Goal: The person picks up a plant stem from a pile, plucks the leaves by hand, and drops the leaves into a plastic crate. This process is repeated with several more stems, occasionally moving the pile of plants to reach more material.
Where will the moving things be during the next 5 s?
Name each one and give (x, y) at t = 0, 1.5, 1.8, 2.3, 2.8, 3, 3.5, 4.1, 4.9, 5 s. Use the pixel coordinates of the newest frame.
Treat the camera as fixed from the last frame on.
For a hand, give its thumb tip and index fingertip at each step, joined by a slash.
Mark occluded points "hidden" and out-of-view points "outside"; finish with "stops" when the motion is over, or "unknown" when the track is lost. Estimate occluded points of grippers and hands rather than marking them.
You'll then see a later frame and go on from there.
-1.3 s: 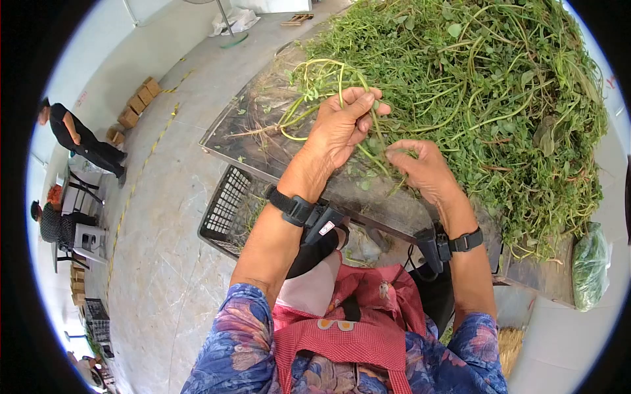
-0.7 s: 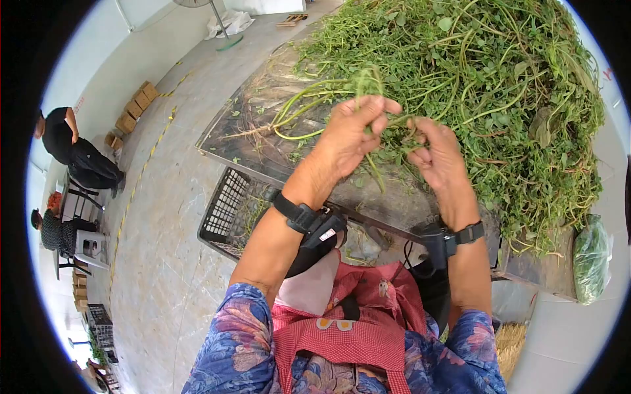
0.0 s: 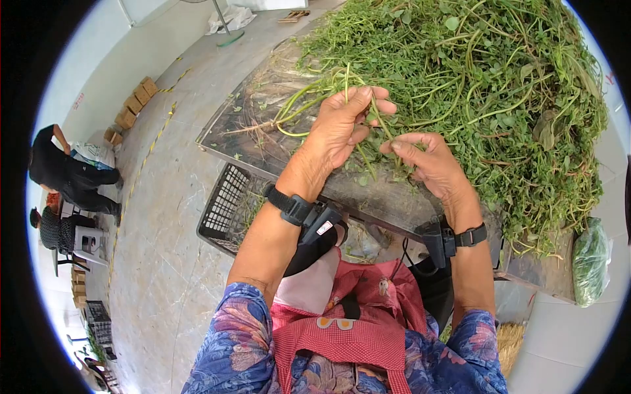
bunch of green stems: (360, 113) (373, 123) (372, 124) (368, 114) (355, 124) (361, 123) (370, 123) (379, 131) stops
small sprig of leaves: hidden hidden (407, 124) (474, 119) (553, 267) (542, 323) hidden hidden hidden hidden
left hand: (371, 89)/(383, 94) (399, 132)/(402, 115) (397, 135)/(399, 123) (392, 124)/(393, 117) (386, 123)/(389, 120) (386, 118)/(388, 116) (395, 128)/(398, 123) (399, 126)/(404, 132) (395, 121)/(391, 133) (399, 128)/(392, 137)
right hand: (396, 142)/(388, 145) (395, 115)/(401, 115) (402, 121)/(404, 124) (457, 110)/(457, 115) (573, 252)/(570, 246) (542, 313)/(534, 317) (550, 282)/(546, 283) (415, 127)/(423, 90) (407, 134)/(406, 129) (403, 136)/(404, 131)

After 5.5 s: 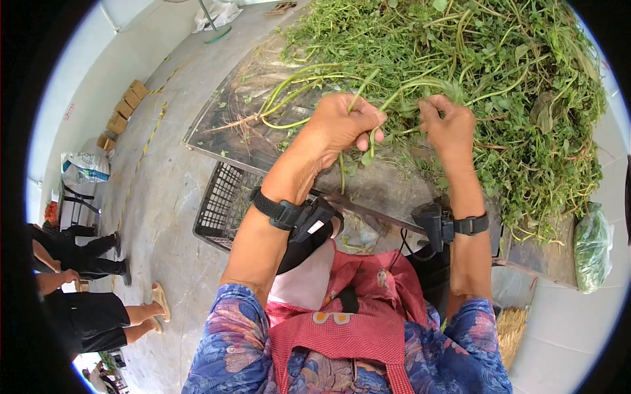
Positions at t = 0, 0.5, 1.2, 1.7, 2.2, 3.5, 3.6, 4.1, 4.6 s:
bunch of green stems: (365, 118) (354, 109) (338, 104) (344, 107) (369, 120) (362, 117) (363, 118) (372, 131) (358, 118)
left hand: (383, 117)/(381, 122) (369, 94)/(368, 100) (351, 78)/(357, 83) (361, 88)/(364, 94) (390, 115)/(388, 121) (381, 116)/(377, 112) (382, 119)/(379, 114) (398, 129)/(394, 131) (380, 106)/(379, 113)
right hand: (421, 104)/(419, 101) (372, 142)/(367, 134) (363, 150)/(353, 148) (393, 114)/(390, 110) (417, 95)/(405, 89) (460, 89)/(448, 92) (455, 90)/(439, 95) (406, 104)/(404, 109) (417, 115)/(405, 109)

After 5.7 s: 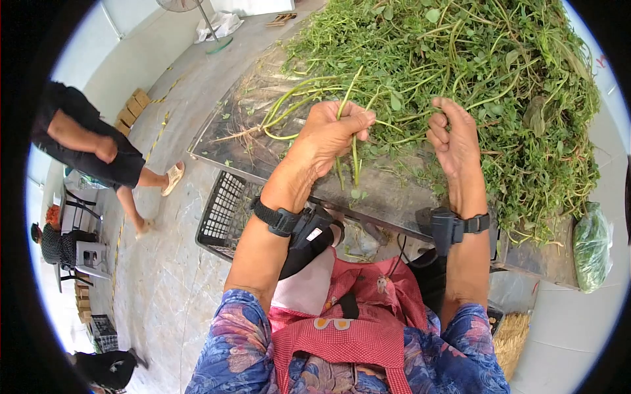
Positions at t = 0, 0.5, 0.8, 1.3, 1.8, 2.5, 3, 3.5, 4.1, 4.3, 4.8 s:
bunch of green stems: (353, 126) (358, 132) (353, 131) (354, 134) (354, 134) (355, 133) (358, 135) (351, 133) (360, 138) (337, 127) (345, 133)
left hand: (376, 114)/(368, 123) (377, 135)/(372, 137) (374, 127)/(369, 138) (374, 125)/(369, 135) (378, 121)/(377, 134) (376, 126)/(371, 137) (382, 123)/(380, 131) (376, 117)/(379, 124) (385, 125)/(385, 134) (364, 115)/(367, 123) (371, 117)/(375, 129)
right hand: (439, 101)/(430, 104) (401, 111)/(401, 111) (381, 119)/(387, 123) (408, 104)/(414, 102) (405, 102)/(394, 106) (392, 119)/(398, 137) (433, 92)/(426, 110) (411, 103)/(397, 104) (393, 112)/(402, 125) (451, 104)/(445, 119) (383, 121)/(374, 119)

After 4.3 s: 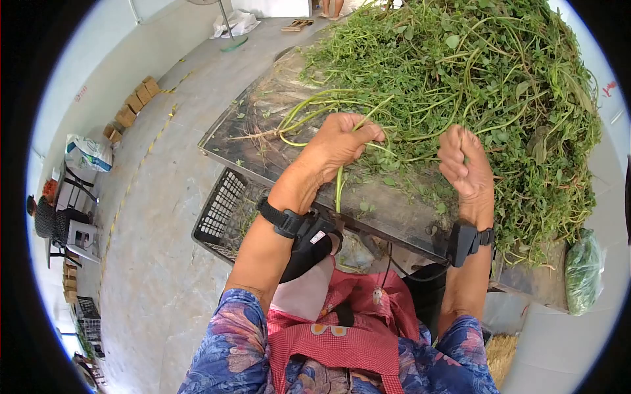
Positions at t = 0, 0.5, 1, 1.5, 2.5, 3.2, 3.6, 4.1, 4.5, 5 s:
bunch of green stems: (355, 140) (362, 146) (361, 143) (361, 142) (212, 138) hidden hidden hidden hidden hidden
branching green plant with root: (303, 112) (303, 112) (303, 112) (303, 112) (303, 112) (303, 112) (319, 107) (352, 106) (378, 139) (351, 144)
left hand: (382, 132)/(383, 139) (388, 134)/(390, 145) (389, 127)/(389, 140) (386, 125)/(389, 138) (223, 124)/(233, 123) (236, 144)/(233, 136) (319, 140)/(313, 139) (362, 134)/(355, 133) (381, 140)/(374, 124) (329, 133)/(334, 113)
right hand: (464, 130)/(457, 143) (399, 139)/(390, 136) (421, 125)/(418, 133) (402, 142)/(392, 140) (458, 123)/(451, 119) (446, 122)/(437, 123) (435, 126)/(428, 126) (393, 134)/(384, 135) (403, 127)/(395, 135) (402, 129)/(394, 133)

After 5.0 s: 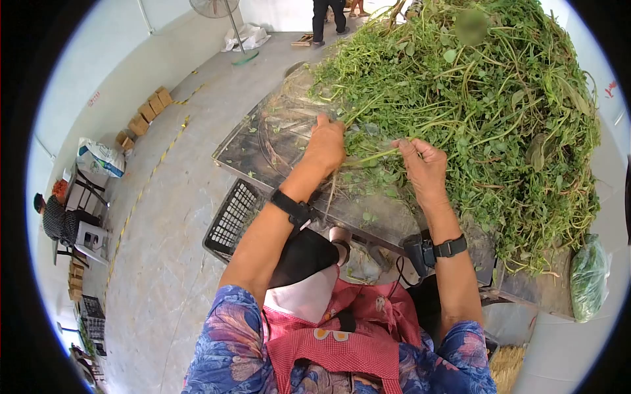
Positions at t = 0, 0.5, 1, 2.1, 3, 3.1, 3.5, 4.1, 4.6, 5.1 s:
branching green plant with root: (355, 158) (353, 143) (342, 143) (367, 150) (341, 131) stops
single leafy green stem: (389, 152) (413, 148) (422, 146) (431, 196) (398, 150) (396, 153) (386, 143) (388, 146) (387, 151) (386, 145)
left hand: (334, 148)/(339, 128) (333, 124)/(338, 117) (329, 117)/(330, 106) (347, 111)/(351, 112) (395, 144)/(396, 144) (394, 147)/(398, 148) (386, 151)/(386, 156) (386, 155)/(384, 157) (386, 157)/(383, 152) (382, 149)/(383, 145)
right hand: (400, 143)/(394, 147) (385, 159)/(384, 156) (390, 151)/(384, 149) (384, 178)/(378, 185) (393, 148)/(396, 165) (387, 157)/(391, 173) (421, 143)/(411, 138) (426, 141)/(422, 144) (398, 153)/(395, 157) (412, 147)/(410, 148)

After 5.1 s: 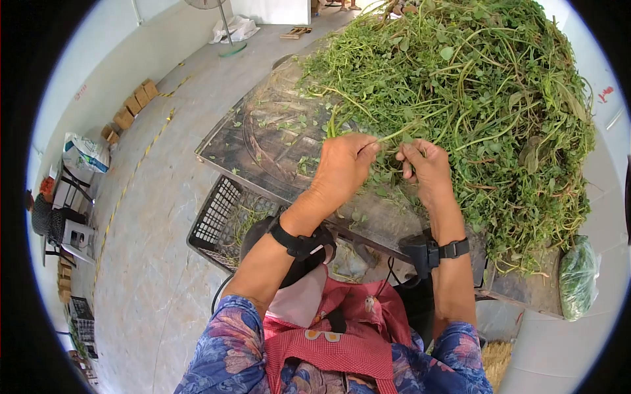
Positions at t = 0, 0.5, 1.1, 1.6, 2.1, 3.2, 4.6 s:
left hand: (374, 147)/(375, 143) (379, 153)/(381, 147) (378, 150)/(377, 150) (387, 160)/(383, 158) (383, 152)/(382, 153) (385, 154)/(384, 158) (384, 143)/(387, 149)
right hand: (405, 146)/(403, 147) (388, 155)/(386, 154) (406, 145)/(404, 147) (405, 145)/(402, 147) (414, 141)/(411, 138) (397, 149)/(393, 152) (415, 142)/(407, 145)

